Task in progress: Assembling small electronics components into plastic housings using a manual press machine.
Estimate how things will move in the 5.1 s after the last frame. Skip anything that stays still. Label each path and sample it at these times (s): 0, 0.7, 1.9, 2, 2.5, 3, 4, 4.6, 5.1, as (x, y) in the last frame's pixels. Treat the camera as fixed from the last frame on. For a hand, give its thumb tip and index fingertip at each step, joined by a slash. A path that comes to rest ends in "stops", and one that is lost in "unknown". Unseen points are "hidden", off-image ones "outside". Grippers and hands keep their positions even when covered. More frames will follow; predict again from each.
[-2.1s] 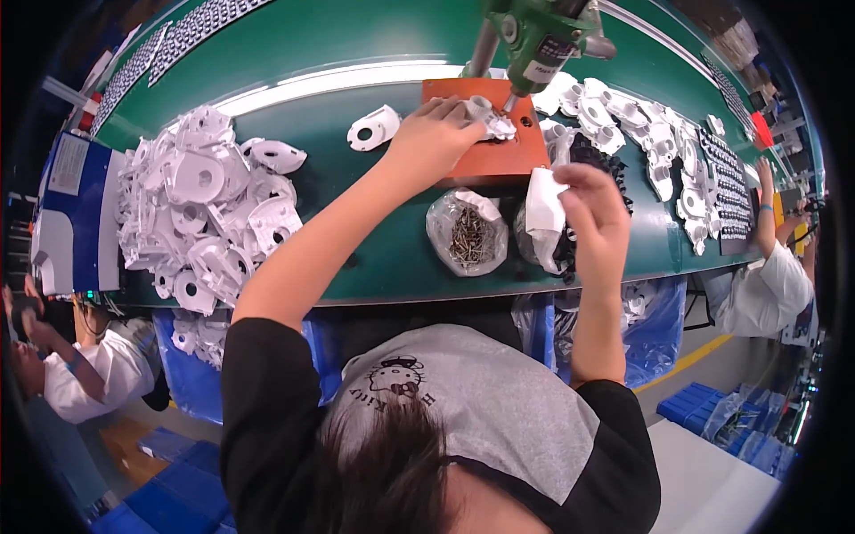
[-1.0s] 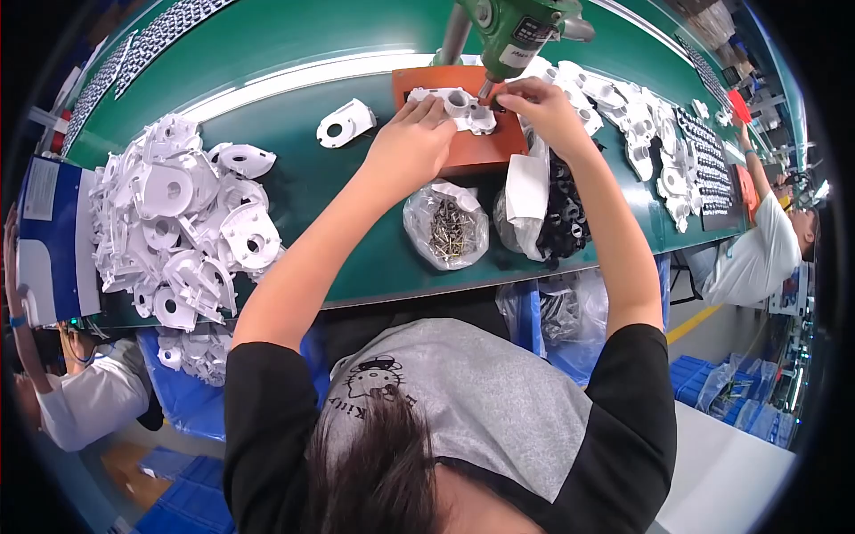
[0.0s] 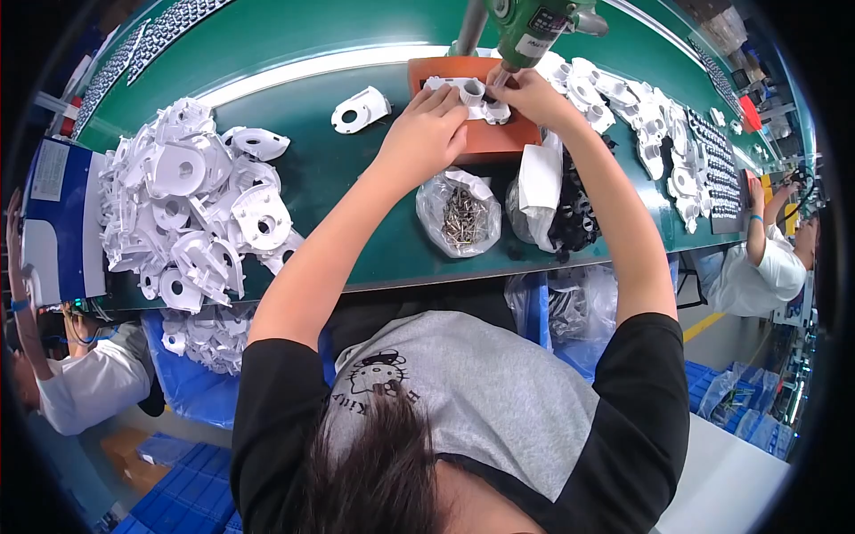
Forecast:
white plastic housing: (468, 100) (454, 97) (451, 89) (452, 84) (463, 72) (498, 68) outside outside outside
white plastic housing: hidden hidden hidden hidden hidden (703, 189) (648, 155) (655, 153) (502, 175)
white plastic cover plate: (179, 170) (179, 170) (179, 170) (179, 170) (179, 170) (179, 170) (179, 170) (184, 177) (202, 136)
metal press lever with red grip: hidden hidden hidden hidden outside (620, 112) hidden hidden hidden
left hand: (458, 125)/(459, 109) (458, 126)/(460, 107) (460, 126)/(460, 111) (459, 126)/(460, 109) (456, 129)/(459, 112) (452, 131)/(454, 112) (401, 33)/(374, 12) (183, 172)/(170, 138) (202, 136)/(193, 124)
right hand: (482, 88)/(484, 84) (472, 226)/(472, 223) (501, 88)/(500, 86) (496, 91)/(496, 83) (594, 9)/(583, 13) (670, 242)/(656, 247) (637, 165)/(656, 149) (643, 156)/(665, 150) (505, 210)/(523, 121)

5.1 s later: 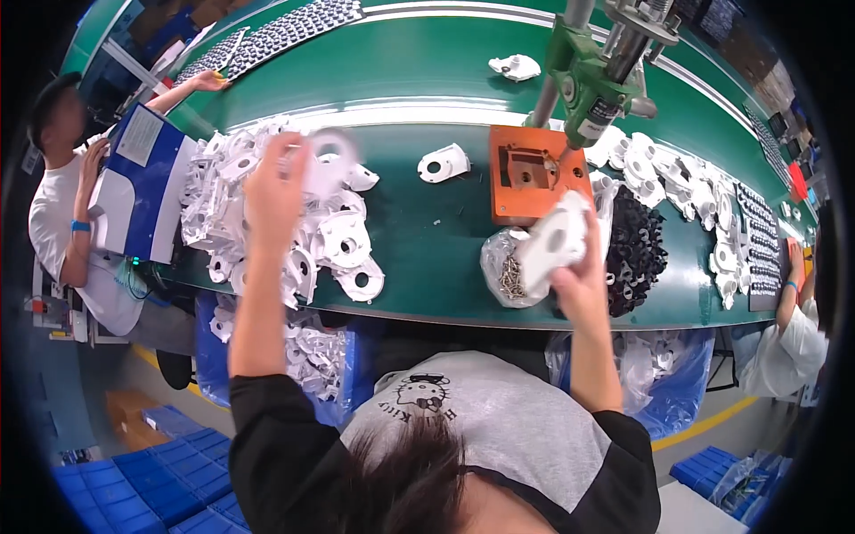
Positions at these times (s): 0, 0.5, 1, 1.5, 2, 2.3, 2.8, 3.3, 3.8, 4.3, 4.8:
white plastic housing: (556, 240) (526, 229) (506, 176) (534, 161) (533, 168) (533, 170) (534, 167) (536, 169) (537, 171) (531, 169) (550, 174)
white plastic cover plate: (325, 160) (520, 229) hidden hidden hidden hidden hidden hidden hidden hidden hidden
small black plastic part: hidden hidden hidden (639, 243) (645, 209) (562, 161) (553, 167) stops
left hand: (309, 157)/(301, 144) (507, 272)/(496, 226) (490, 148)/(486, 150) (516, 149)/(516, 135) (520, 185)/(520, 156) (522, 197)/(523, 171) stops
right hand: (553, 269)/(579, 195) (502, 251)/(546, 181) (630, 248)/(639, 235) (638, 247)/(641, 239) (650, 211)/(645, 197) (564, 163)/(564, 159) (561, 182)/(557, 171) (520, 272)/(523, 270) (570, 162)/(567, 162) (578, 134)/(578, 132) (742, 68)/(744, 65)

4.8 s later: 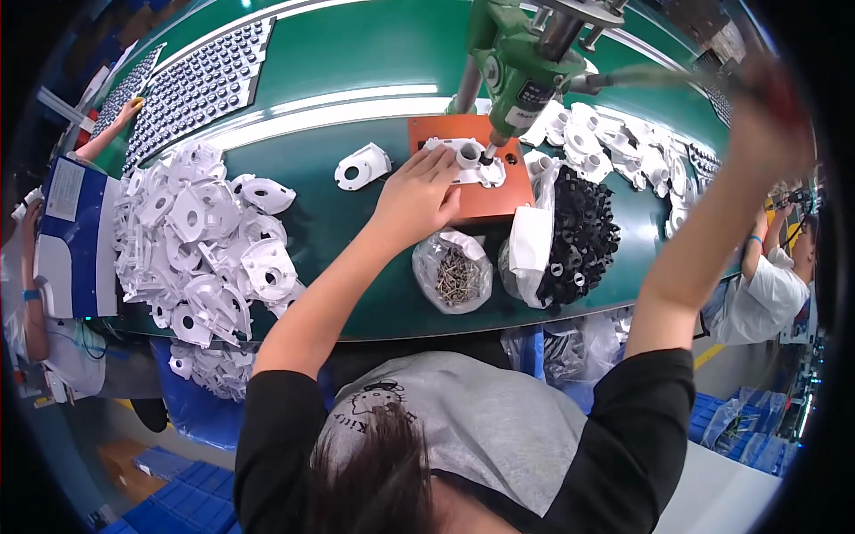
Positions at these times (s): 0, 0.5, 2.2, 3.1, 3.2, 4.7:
white plastic housing: (466, 162) (456, 160) (414, 76) hidden hidden hidden
white plastic housing: hidden hidden (627, 99) (439, 212) (436, 217) (445, 159)
left hand: (436, 188)/(435, 163) (440, 184)/(438, 157) (392, 104)/(381, 75) (426, 266)/(421, 230) (427, 267)/(419, 230) (434, 180)/(437, 167)
right hand: (681, 19)/(684, 16) (746, 95)/(720, 70) (626, 109)/(630, 99) (460, 232)/(463, 199) (457, 236)/(459, 203) (584, 150)/(583, 142)

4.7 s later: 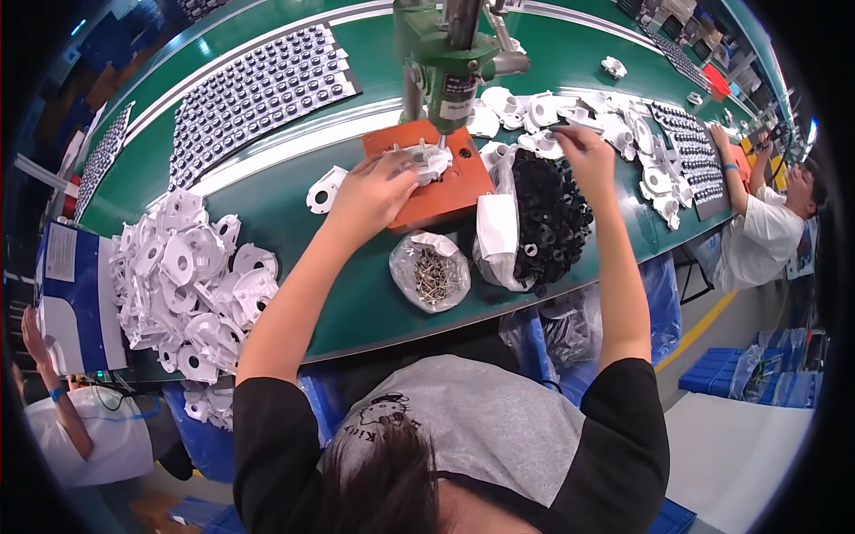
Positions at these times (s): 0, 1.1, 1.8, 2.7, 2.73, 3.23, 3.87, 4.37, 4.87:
small black plastic part: (557, 135) (462, 147) (441, 158) stops
left hand: (410, 186)/(411, 173) (407, 155)/(410, 145) (405, 189)/(409, 175) (411, 190)/(413, 175) (411, 190)/(413, 175) (411, 191)/(412, 176) (410, 193)/(412, 176) (410, 195)/(414, 177) (413, 189)/(411, 167)
right hand: (557, 136)/(556, 128) (468, 151)/(468, 145) (447, 226)/(444, 214) (430, 276)/(432, 268) (430, 275)/(432, 268) (459, 147)/(460, 149) (460, 133)/(465, 131) (702, 45)/(713, 42) (730, 54)/(713, 44)

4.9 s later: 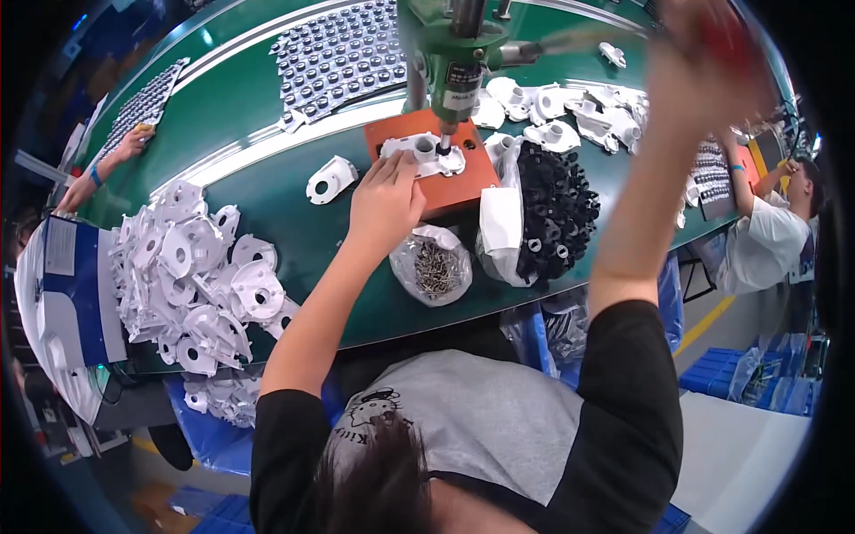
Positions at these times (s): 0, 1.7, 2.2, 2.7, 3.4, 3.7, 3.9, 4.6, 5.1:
white plastic housing: (423, 155) (216, 158) (226, 125) (376, 90) stops
white plastic housing: hidden (568, 175) (473, 218) (390, 201) (405, 183) (472, 200) (457, 217) (476, 242) (409, 157)
left hand: (412, 182)/(411, 159) (242, 259)/(245, 253) (218, 136)/(220, 135) (388, 227)/(386, 190) (366, 184)/(372, 166) (430, 205)/(427, 165) (447, 239)/(430, 185) (464, 252)/(450, 238) (392, 141)/(384, 141)
right hand: (739, 51)/(722, 39) (601, 164)/(575, 145) (497, 208)/(477, 183) (403, 205)/(399, 181) (540, 154)/(533, 144) (508, 194)/(497, 149) (486, 222)/(470, 164) (502, 243)/(488, 204) (593, 193)/(595, 186)

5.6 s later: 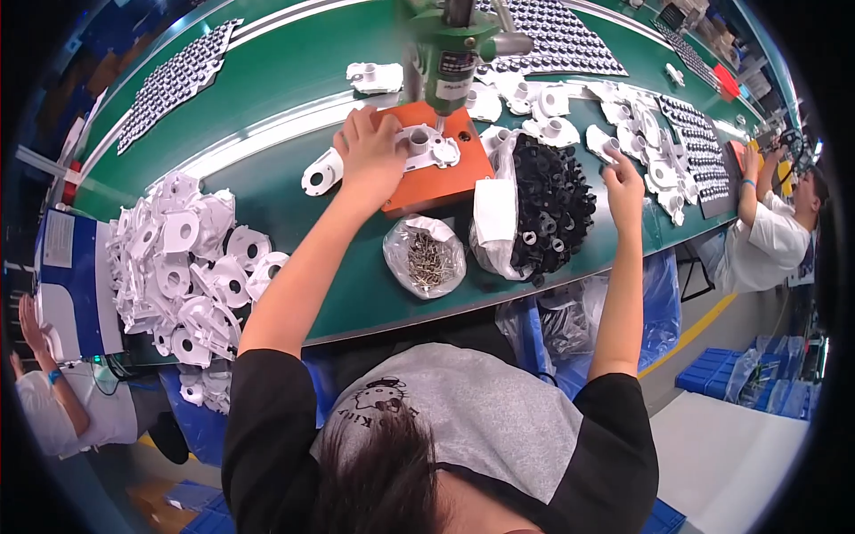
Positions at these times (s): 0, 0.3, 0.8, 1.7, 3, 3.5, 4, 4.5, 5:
small black plastic part: (608, 163) (448, 132) (449, 132) (444, 140) (441, 141) stops
left hand: (404, 148)/(393, 129) (414, 173)/(410, 150) (413, 173)/(411, 150) (414, 173)/(410, 152) (414, 172)/(412, 150) (412, 171)/(408, 148) stops
right hand: (605, 168)/(605, 153) (457, 132)/(457, 126) (460, 132)/(460, 125) (458, 147)/(462, 142) (452, 150)/(446, 140) (457, 185)/(453, 178) (428, 248)/(429, 241) (455, 129)/(458, 134) (456, 121)/(454, 129)

